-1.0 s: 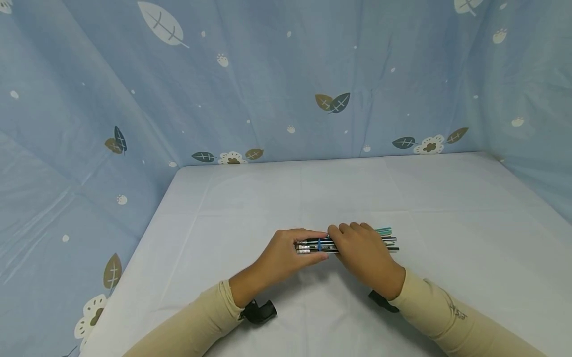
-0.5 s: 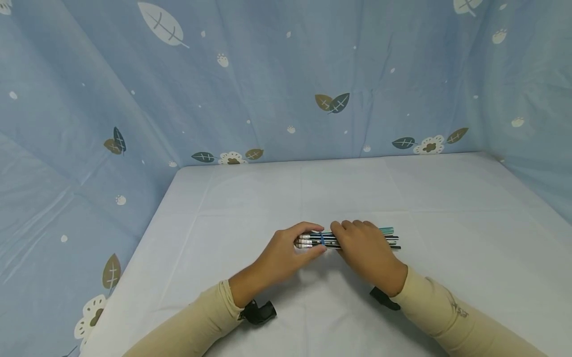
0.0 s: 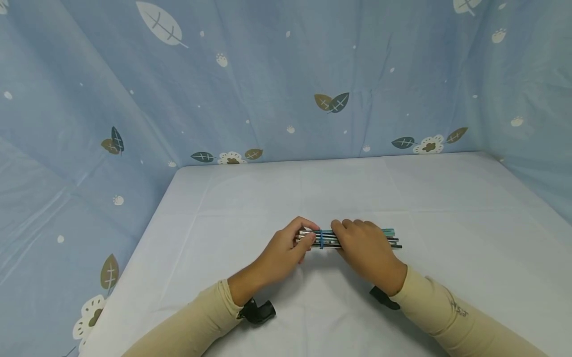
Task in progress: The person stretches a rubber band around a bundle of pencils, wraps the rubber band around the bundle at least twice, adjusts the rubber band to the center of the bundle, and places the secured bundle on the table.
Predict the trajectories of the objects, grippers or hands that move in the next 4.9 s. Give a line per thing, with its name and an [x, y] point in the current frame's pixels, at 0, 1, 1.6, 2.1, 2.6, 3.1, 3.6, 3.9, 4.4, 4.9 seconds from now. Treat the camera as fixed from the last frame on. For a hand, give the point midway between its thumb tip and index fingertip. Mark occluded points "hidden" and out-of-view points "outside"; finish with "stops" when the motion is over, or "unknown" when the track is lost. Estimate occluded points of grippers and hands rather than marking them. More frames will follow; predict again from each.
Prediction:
bundle of pencils: [348, 239] [340, 231] [341, 230] [337, 239] [339, 232] [338, 242] [336, 244] [338, 240] [337, 245] [336, 245]
left hand: [317, 234] [310, 228] [316, 234] [324, 243] [319, 236] [323, 246] [326, 249] [322, 246] [327, 249] [327, 251]
right hand: [337, 242] [346, 232] [345, 231] [340, 237] [342, 234] [338, 242] [335, 246] [339, 242] [337, 246] [336, 247]

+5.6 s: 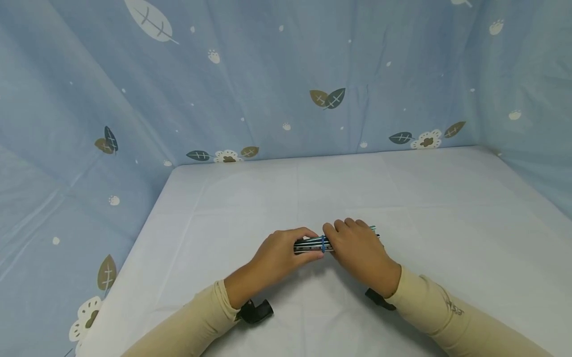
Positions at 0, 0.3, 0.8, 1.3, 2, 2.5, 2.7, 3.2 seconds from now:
left hand: [320, 250] [317, 247] [317, 247] [320, 246] [321, 248] [309, 246] [305, 245] [301, 245]
right hand: [333, 244] [335, 239] [333, 242] [334, 244] [333, 245] [340, 235] [340, 234] [339, 242]

